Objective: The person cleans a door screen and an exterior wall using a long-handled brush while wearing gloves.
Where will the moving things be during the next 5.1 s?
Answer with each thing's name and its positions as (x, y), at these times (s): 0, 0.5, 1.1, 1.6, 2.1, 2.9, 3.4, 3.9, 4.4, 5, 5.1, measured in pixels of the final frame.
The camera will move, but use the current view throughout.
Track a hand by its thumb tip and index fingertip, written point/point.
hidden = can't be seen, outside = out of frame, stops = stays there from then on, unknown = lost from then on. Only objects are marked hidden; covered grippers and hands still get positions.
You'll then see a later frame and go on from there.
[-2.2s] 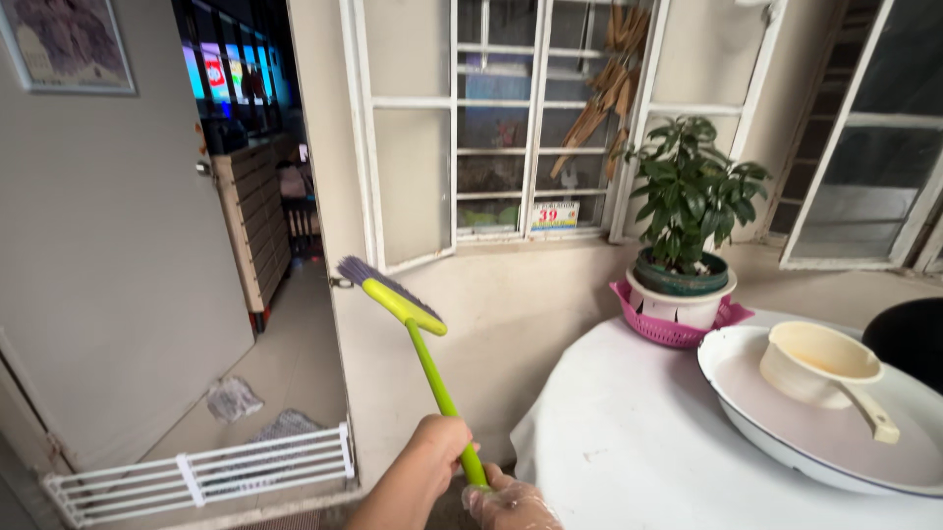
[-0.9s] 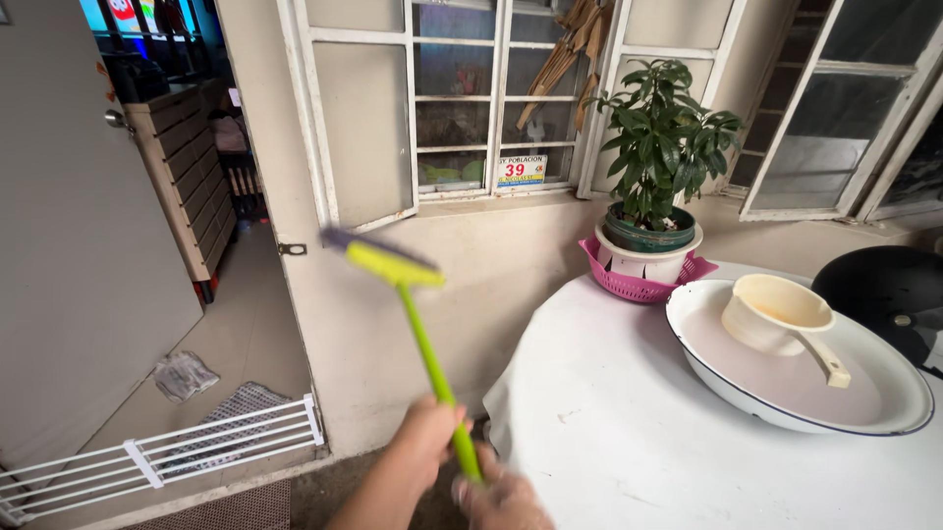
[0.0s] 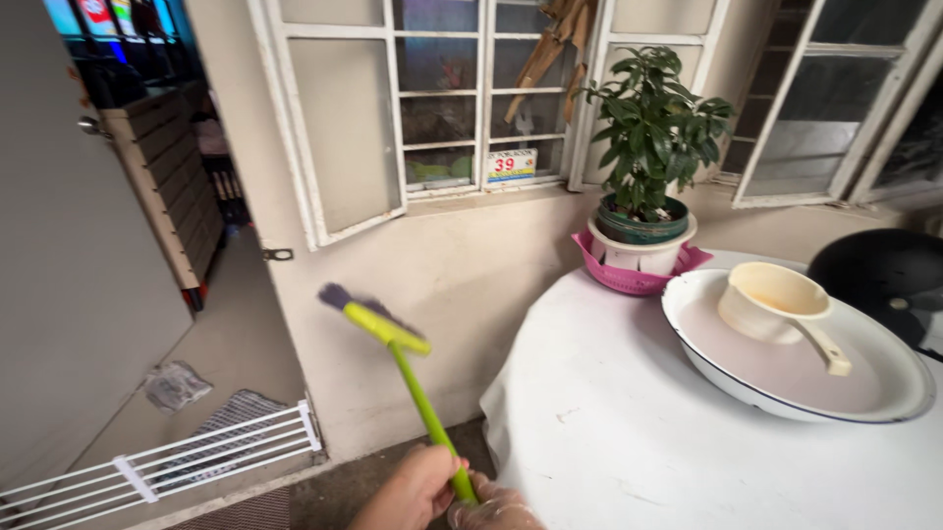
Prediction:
long-handled green scrub brush: (430, 418) (555, 280) (531, 258) (539, 267) (495, 395) (517, 293) (500, 411) (555, 274) (399, 401) (419, 409) (439, 401)
left hand: (454, 459)/(460, 458) (513, 368)/(494, 355) (471, 367)/(458, 353) (485, 377)/(478, 362) (457, 417)/(454, 395) (433, 426)/(435, 404) (431, 431)/(429, 412) (442, 425)/(438, 405) (405, 428)/(402, 421) (449, 420)/(457, 426) (466, 415)/(479, 424)
right hand: (456, 510)/(463, 478) (572, 347)/(574, 337) (558, 297)/(556, 289) (583, 301)/(569, 301) (542, 421)/(538, 421) (558, 331)/(555, 333) (547, 416)/(532, 415) (579, 294)/(577, 298) (448, 409)/(417, 397) (463, 466)/(456, 466) (482, 443)/(457, 457)

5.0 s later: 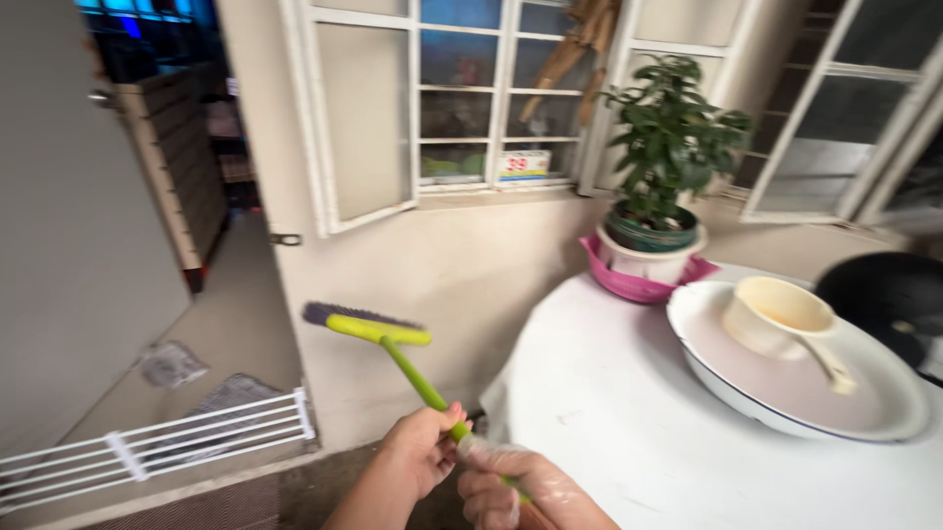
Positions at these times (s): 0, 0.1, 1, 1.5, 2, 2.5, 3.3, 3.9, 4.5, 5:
long-handled green scrub brush: (427, 392) (449, 386) (478, 386) (498, 358) (560, 313) (472, 323) (529, 324) (561, 296) (483, 326) (520, 314)
left hand: (456, 405)/(463, 412) (473, 402)/(486, 412) (428, 408)/(436, 412) (416, 402)/(435, 396) (409, 390)/(420, 390) (403, 393)/(416, 390) (383, 407)/(395, 408) (403, 402)/(416, 404) (399, 404)/(406, 409) (428, 398)/(440, 397)
right hand: (470, 453)/(463, 453) (492, 432)/(465, 444) (485, 450)/(492, 452) (507, 411)/(513, 416) (556, 349)/(568, 357) (477, 368)/(489, 374) (535, 364)/(540, 367) (554, 333)/(563, 343) (483, 374)/(486, 384) (529, 350)/(539, 354)

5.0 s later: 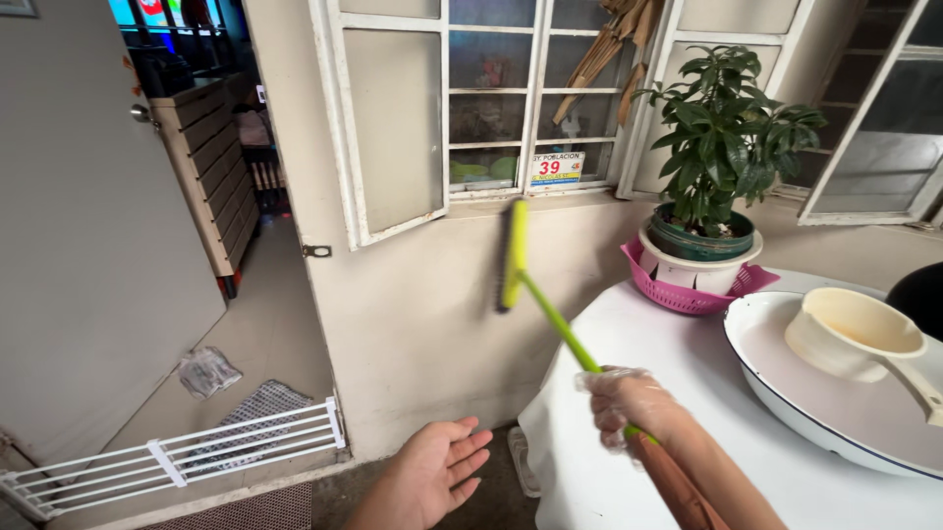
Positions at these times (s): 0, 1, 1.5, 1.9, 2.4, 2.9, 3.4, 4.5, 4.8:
long-handled green scrub brush: (570, 339) (523, 373) (646, 346) (588, 327) (526, 388) (552, 451) (575, 300) (497, 445) (487, 352)
left hand: (463, 430)/(475, 427) (428, 448)/(441, 441) (415, 447)/(430, 440) (419, 446)/(434, 441) (425, 453)/(439, 447) (427, 459)/(442, 450) (406, 461)/(422, 461) (390, 476)/(396, 478) (389, 485)/(398, 486)
right hand: (581, 381)/(593, 386) (532, 427)/(538, 428) (641, 387)/(651, 393) (596, 368)/(608, 375) (551, 455)/(546, 436) (598, 478)/(590, 498) (578, 347)/(594, 359) (522, 457)/(529, 461) (495, 390)/(500, 400)

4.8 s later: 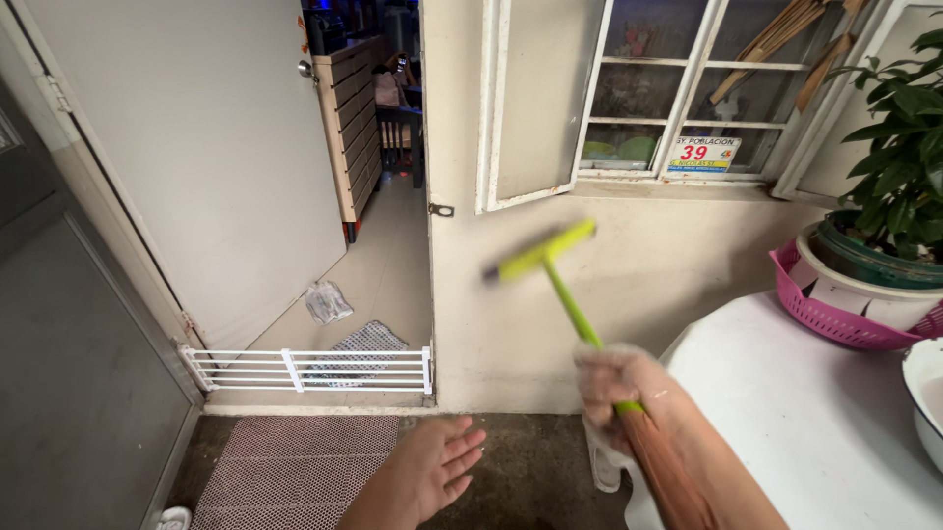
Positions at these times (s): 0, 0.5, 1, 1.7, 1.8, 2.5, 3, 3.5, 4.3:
long-handled green scrub brush: (578, 318) (568, 387) (516, 433) (524, 423) (526, 410) (508, 248) (532, 368) (566, 248) (496, 345)
left hand: (464, 425)/(471, 429) (450, 431)/(459, 434) (481, 463)/(471, 467) (555, 457)/(562, 465) (560, 449)/(567, 456) (539, 261)/(556, 290) (546, 364)/(550, 373) (584, 256)/(588, 263) (513, 334)/(512, 341)
right hand: (580, 358)/(585, 368) (584, 411)/(588, 429) (530, 491)/(552, 503) outside outside (518, 460)/(553, 362) (545, 513)/(546, 472) (566, 410)/(577, 347) (477, 488)/(480, 527)

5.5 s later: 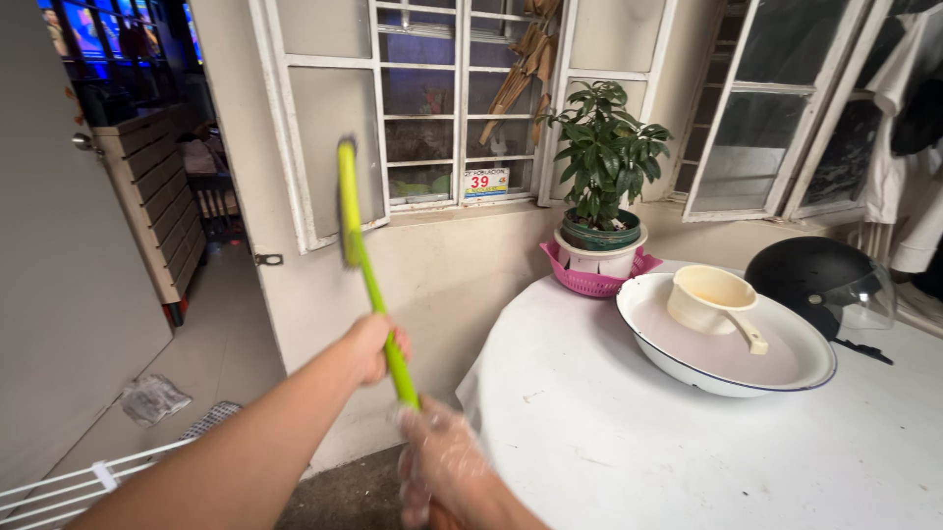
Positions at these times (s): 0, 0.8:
left hand: (393, 323)/(395, 330) (391, 344)/(393, 343)
right hand: (400, 416)/(418, 406) (398, 438)/(407, 425)

